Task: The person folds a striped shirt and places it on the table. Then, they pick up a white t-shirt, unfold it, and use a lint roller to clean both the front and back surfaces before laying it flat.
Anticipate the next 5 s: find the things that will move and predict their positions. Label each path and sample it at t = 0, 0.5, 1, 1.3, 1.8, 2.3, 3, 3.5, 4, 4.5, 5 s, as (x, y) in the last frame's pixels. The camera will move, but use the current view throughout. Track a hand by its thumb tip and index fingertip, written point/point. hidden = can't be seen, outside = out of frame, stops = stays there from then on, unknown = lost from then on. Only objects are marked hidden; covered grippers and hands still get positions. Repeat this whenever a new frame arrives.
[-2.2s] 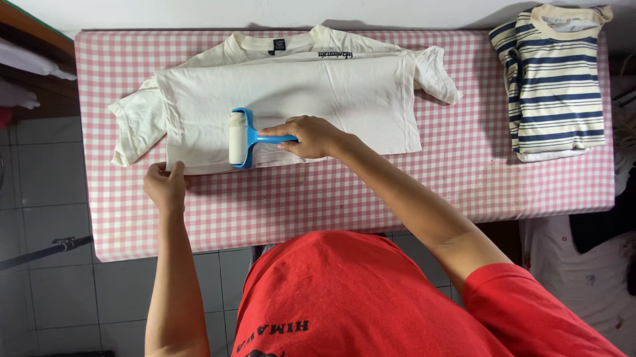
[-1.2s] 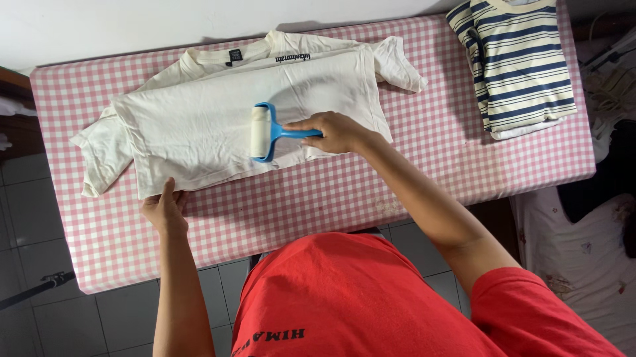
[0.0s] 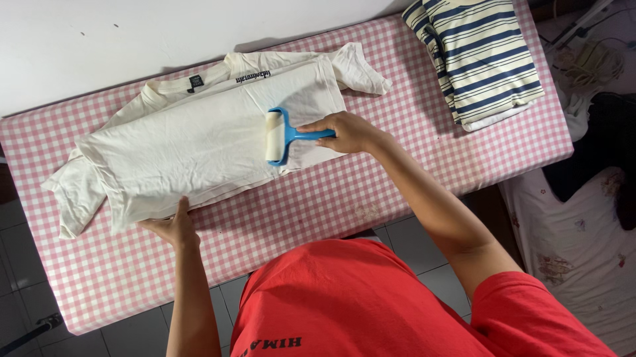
white butterfly-print t-shirt: (217, 139) (215, 139) (217, 138) (218, 135) (221, 136) (233, 145) (238, 147) (247, 159) (246, 156) (276, 162) (278, 184)
blue lint roller: (289, 135) (364, 131) (321, 85) (335, 104) (409, 116) (441, 125) (450, 132) stops
left hand: (184, 201)/(137, 217) (180, 204)/(138, 211) (178, 202)/(145, 208) (162, 200)/(158, 201) (166, 197)/(169, 192) (241, 224)/(237, 221) (171, 171)/(135, 172) (230, 227)/(221, 234) (169, 166)/(117, 147) (254, 180)/(255, 170) (218, 159)/(190, 94)
right hand: (316, 146)/(300, 133) (389, 142)/(375, 125) (331, 109)/(333, 84) (350, 130)/(348, 107) (422, 145)/(431, 125) (421, 151)/(444, 139) (318, 139)/(335, 111) (361, 166)/(354, 161) (321, 148)/(315, 115) (280, 139)/(277, 140) (269, 165)/(244, 141)

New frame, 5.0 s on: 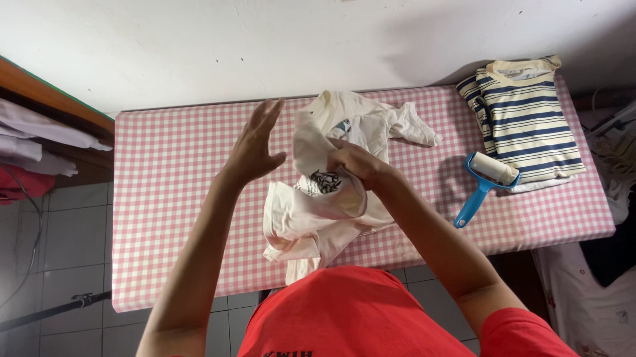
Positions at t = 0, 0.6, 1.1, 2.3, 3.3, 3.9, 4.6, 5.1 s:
white butterfly-print t-shirt: (333, 186) (367, 176) (328, 181) (317, 166) (317, 159) (315, 159) (312, 168) (307, 169)
left hand: (289, 157)/(283, 104) (284, 158)/(286, 151) (216, 186)/(209, 178) (205, 166)/(184, 172) (260, 156)/(215, 141) (173, 160)/(162, 152) (236, 216)/(235, 218) (252, 208)/(251, 201)
right hand: (331, 167)/(311, 148) (405, 146)/(389, 122) (466, 104)/(461, 100) (406, 142)/(422, 123) (431, 130)/(455, 100) (452, 131)/(462, 111) (368, 213)/(391, 190) (360, 205)/(355, 208)

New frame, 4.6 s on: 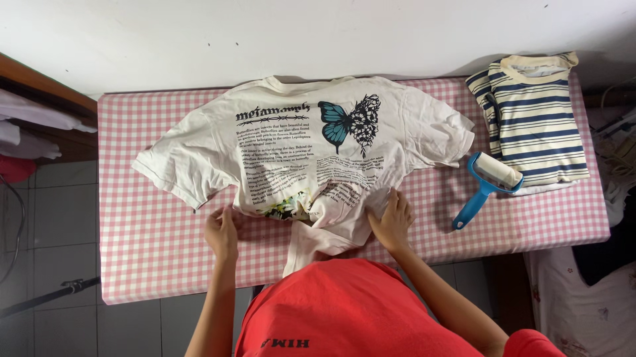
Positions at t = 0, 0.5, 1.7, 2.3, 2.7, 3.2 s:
white butterfly-print t-shirt: (310, 159) (304, 160) (308, 184) stops
left hand: (227, 208)/(225, 208) (244, 200)/(243, 192) (196, 211)/(201, 237) (164, 188)/(161, 201) (141, 198)/(126, 188) (222, 125)/(216, 120)
right hand: (367, 209)/(394, 187) (359, 200)/(353, 201) (403, 222)/(421, 221) (420, 127)/(427, 106) (422, 123)/(430, 97) (410, 111)/(416, 104)

